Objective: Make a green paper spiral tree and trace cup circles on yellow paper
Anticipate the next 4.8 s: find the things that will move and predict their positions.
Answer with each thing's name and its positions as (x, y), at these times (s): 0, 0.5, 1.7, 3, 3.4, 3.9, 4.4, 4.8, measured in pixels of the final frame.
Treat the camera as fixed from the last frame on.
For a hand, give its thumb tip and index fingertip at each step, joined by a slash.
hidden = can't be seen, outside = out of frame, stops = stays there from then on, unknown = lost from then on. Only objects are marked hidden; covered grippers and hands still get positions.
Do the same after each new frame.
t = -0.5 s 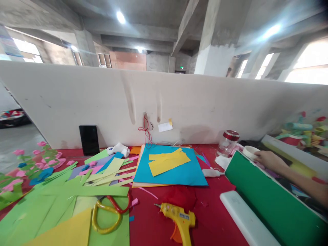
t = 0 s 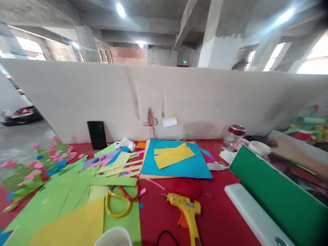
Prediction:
stack of red paper cups: (114, 239) (114, 239) outside outside outside outside stops
green paper spiral tree: (27, 191) (27, 191) (27, 191) (31, 190) (18, 192) outside outside outside

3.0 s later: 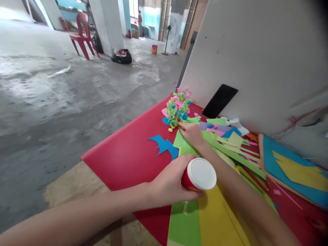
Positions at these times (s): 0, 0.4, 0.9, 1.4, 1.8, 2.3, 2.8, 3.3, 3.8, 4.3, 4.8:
green paper spiral tree: (173, 122) (174, 120) (243, 144) (222, 163) (219, 164) (230, 165) (189, 132) (169, 129) (172, 125) (172, 123) (172, 122)
left hand: (203, 198)/(203, 161) (203, 198)/(202, 161) (204, 195)/(201, 160) (204, 197)/(204, 162) (205, 199)/(204, 165) (203, 197)/(203, 160) (204, 197)/(199, 158) (203, 198)/(199, 160) (202, 194)/(197, 159) (201, 194)/(198, 159) (199, 192)/(198, 160)
right hand: (177, 128)/(178, 125) (178, 125)/(179, 125) (236, 152)/(238, 153) (215, 174)/(216, 174) (215, 176)/(221, 179) (223, 175)/(235, 185) (192, 134)/(192, 133) (173, 133)/(174, 129) (173, 133)/(175, 129) (173, 132)/(176, 129) (173, 129)/(175, 123)

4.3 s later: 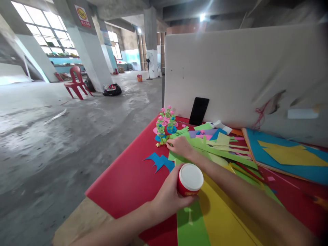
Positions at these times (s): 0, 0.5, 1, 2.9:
stack of red paper cups: (190, 180) (189, 180) (188, 180) (257, 231)
green paper spiral tree: (162, 140) (163, 139) (165, 142) (223, 173)
left hand: (198, 198)/(189, 166) (197, 196)/(189, 167) (197, 192)/(190, 168) (226, 207)/(268, 212)
right hand: (167, 147)/(169, 144) (166, 144)/(167, 138) (165, 142)/(166, 138) outside/(253, 214)

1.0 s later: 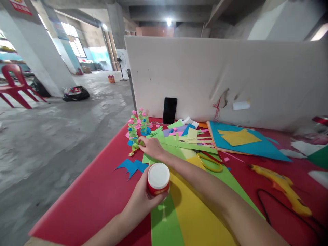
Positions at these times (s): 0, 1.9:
stack of red paper cups: (158, 179) (210, 207)
green paper spiral tree: (136, 146) (177, 167)
left hand: (166, 189)/(160, 167) (186, 196)/(215, 189)
right hand: (137, 145)/(139, 142) outside/(209, 194)

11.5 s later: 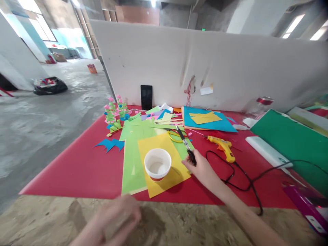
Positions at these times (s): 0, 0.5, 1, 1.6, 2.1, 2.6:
stack of red paper cups: (158, 165) (158, 164) (141, 152) (155, 159) (162, 163) (160, 162)
black pen: (187, 146) (173, 149) (172, 148) (182, 144) (193, 143) (177, 144)
left hand: (134, 205)/(138, 201) (157, 182)/(159, 158) (136, 166)/(134, 147) (153, 169)/(156, 145) (158, 179)/(164, 155) (157, 178)/(162, 153)
right hand: (185, 160)/(189, 160) (175, 168)/(176, 165) (176, 166)/(176, 164) (184, 160)/(185, 159) (196, 154)/(200, 158) (177, 154)/(177, 148)

